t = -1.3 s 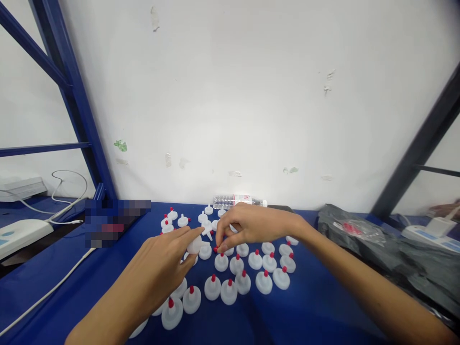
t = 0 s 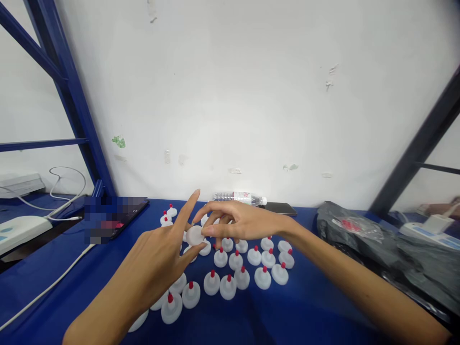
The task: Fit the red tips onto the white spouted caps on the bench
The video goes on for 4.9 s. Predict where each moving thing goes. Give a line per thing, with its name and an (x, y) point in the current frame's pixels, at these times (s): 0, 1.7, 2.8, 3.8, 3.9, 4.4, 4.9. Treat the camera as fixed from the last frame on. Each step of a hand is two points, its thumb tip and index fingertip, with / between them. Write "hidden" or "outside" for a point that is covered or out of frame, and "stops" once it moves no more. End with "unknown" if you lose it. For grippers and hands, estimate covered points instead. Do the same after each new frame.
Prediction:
white spouted cap: (205, 248) (205, 248) (188, 239) stops
left hand: (200, 238)/(192, 192) (178, 234)/(191, 229) (192, 240)/(191, 238) (194, 244)/(191, 244) (194, 245)/(191, 244) (195, 247)/(195, 223) (198, 245)/(191, 208)
right hand: (203, 238)/(190, 225) (230, 222)/(226, 225) (213, 230)/(215, 237) (218, 238)/(219, 243) (219, 236)/(215, 240) (194, 231)/(194, 227) (196, 232)/(195, 229)

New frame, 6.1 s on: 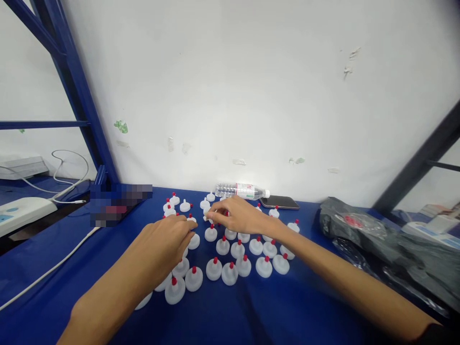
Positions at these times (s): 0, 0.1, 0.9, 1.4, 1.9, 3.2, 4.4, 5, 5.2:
white spouted cap: (193, 241) (193, 241) (198, 228) (192, 217) (188, 213) (188, 224) (203, 253) (212, 251) (212, 251)
small red tip: hidden hidden hidden hidden (207, 206) (202, 210) (205, 243) (214, 243) (214, 243)
left hand: (188, 229)/(193, 232) (187, 232)/(192, 236) (190, 222)/(193, 227) (194, 214)/(200, 211) (194, 205)/(199, 195) (213, 221)/(202, 182) (185, 208)/(188, 205) (182, 243)/(180, 250) (179, 241)/(178, 249)
right hand: (207, 217)/(212, 226) (213, 211)/(216, 221) (218, 223)/(221, 224) (223, 220)/(217, 220) (206, 212)/(203, 206) (202, 221)/(202, 211) (198, 255)/(199, 249) (226, 218)/(230, 215) (227, 220)/(229, 215)

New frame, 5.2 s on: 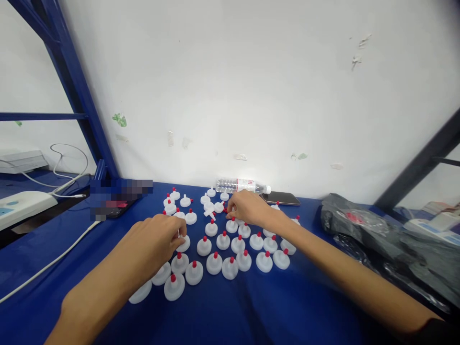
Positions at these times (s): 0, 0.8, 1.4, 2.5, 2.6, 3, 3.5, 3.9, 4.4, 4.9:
white spouted cap: (183, 243) (188, 244) (190, 241) (198, 235) (198, 220) (193, 194) (197, 195) (197, 214) (199, 244) (200, 246)
small red tip: hidden hidden hidden hidden (206, 204) (205, 193) (205, 195) (204, 209) (202, 224) (201, 237)
left hand: (179, 235)/(178, 244) (191, 221)/(190, 227) (189, 239)/(188, 248) (196, 233)/(194, 243) (196, 220)/(194, 228) (194, 202)/(193, 201) (198, 202)/(198, 198) (198, 212)/(188, 220) (196, 206)/(189, 217) (196, 206)/(191, 217)
right hand: (227, 215)/(229, 210) (225, 205)/(226, 208) (219, 204)/(219, 203) (213, 204)/(212, 207) (207, 206)/(207, 205) (206, 194)/(205, 198) (206, 197)/(204, 201) (203, 207)/(207, 213) (200, 240)/(203, 239) (214, 197)/(213, 200)

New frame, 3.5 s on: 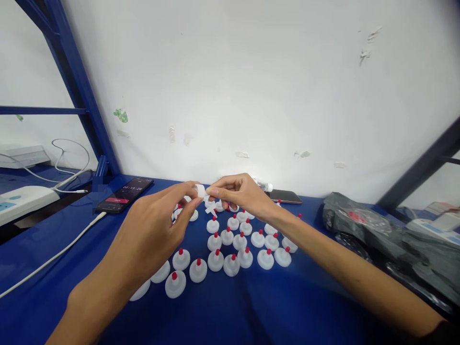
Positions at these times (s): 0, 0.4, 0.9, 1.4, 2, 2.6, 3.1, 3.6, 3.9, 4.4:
white spouted cap: (200, 192) (199, 210) (201, 240) stops
white spouted cap: (186, 198) (186, 198) (186, 198) (186, 198) (186, 198) (186, 198) (187, 195) (183, 179) (181, 174) (177, 178)
small red tip: (208, 192) (206, 205) (204, 220) (203, 234) stops
left hand: (200, 199)/(201, 194) (200, 209)/(190, 217) (199, 203)/(191, 213) (199, 203)/(193, 213) (202, 186)/(201, 187) (189, 194)/(186, 190) (191, 191)/(187, 191) (191, 174)/(177, 181) (192, 170)/(184, 171) (193, 182)/(186, 175)
right hand: (208, 193)/(207, 197) (205, 204)/(209, 210) (202, 236)/(205, 236) (216, 194)/(215, 197) (223, 196)/(224, 191) (227, 201)/(227, 197) (227, 200)/(227, 196) unknown

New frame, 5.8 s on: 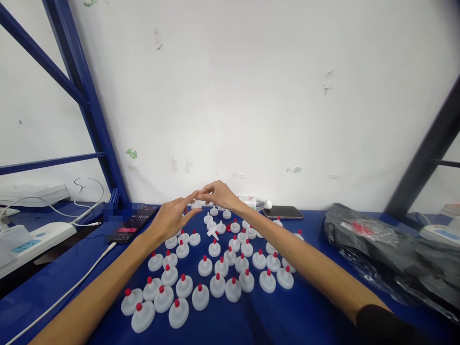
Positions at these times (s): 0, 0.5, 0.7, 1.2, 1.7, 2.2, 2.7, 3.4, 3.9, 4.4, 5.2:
white spouted cap: (196, 204) (190, 215) (192, 221) (194, 229) stops
white spouted cap: (211, 225) (211, 225) (211, 226) (207, 213) (204, 205) (203, 209) (202, 209) (200, 203) stops
small red tip: (193, 203) (192, 208) (194, 214) (193, 222) stops
left hand: (201, 209)/(198, 193) (197, 217)/(195, 209) (199, 224)/(196, 217) (199, 217)/(195, 222) (190, 220)/(186, 220) (189, 222)/(186, 221) (189, 222)/(186, 220) (195, 206)/(198, 205) (199, 203)/(197, 201) (197, 199)/(194, 197) (198, 199)/(193, 197)
right hand: (194, 198)/(196, 199) (205, 212)/(206, 209) (206, 218)/(206, 215) (203, 208)/(205, 205) (200, 203)/(202, 200) (198, 206)/(201, 204) (198, 205)/(200, 202) (194, 198)/(200, 200) (190, 194)/(203, 208) (188, 195)/(200, 211) (189, 190)/(194, 197)

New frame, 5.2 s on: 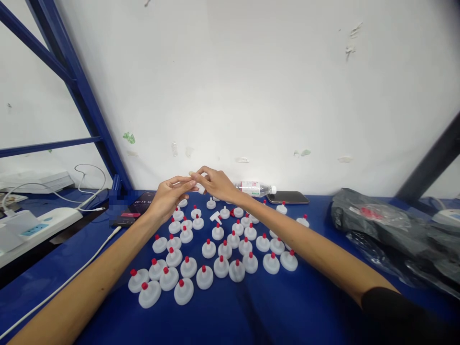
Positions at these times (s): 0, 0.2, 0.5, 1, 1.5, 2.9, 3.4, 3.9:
white spouted cap: (200, 188) (200, 187) (201, 185) (203, 194) (192, 201) (192, 208) stops
white spouted cap: (215, 217) (215, 217) (215, 217) (215, 217) (215, 217) (196, 185) (191, 187) (190, 188)
small red tip: (195, 185) (196, 182) (197, 180) (199, 188) (192, 195) hidden hidden hidden
left hand: (198, 183)/(194, 181) (199, 182)/(192, 183) (198, 181)/(194, 180) (204, 190)/(202, 187) (196, 195)/(192, 195) (202, 186)/(195, 182) (193, 191)/(194, 181) (196, 192)/(197, 182)
right hand: (189, 174)/(194, 181) (191, 171)/(196, 182) (193, 168)/(196, 181) (200, 185)/(204, 183) (203, 211)/(207, 207) (200, 181)/(200, 191) (212, 216)/(214, 209) unknown

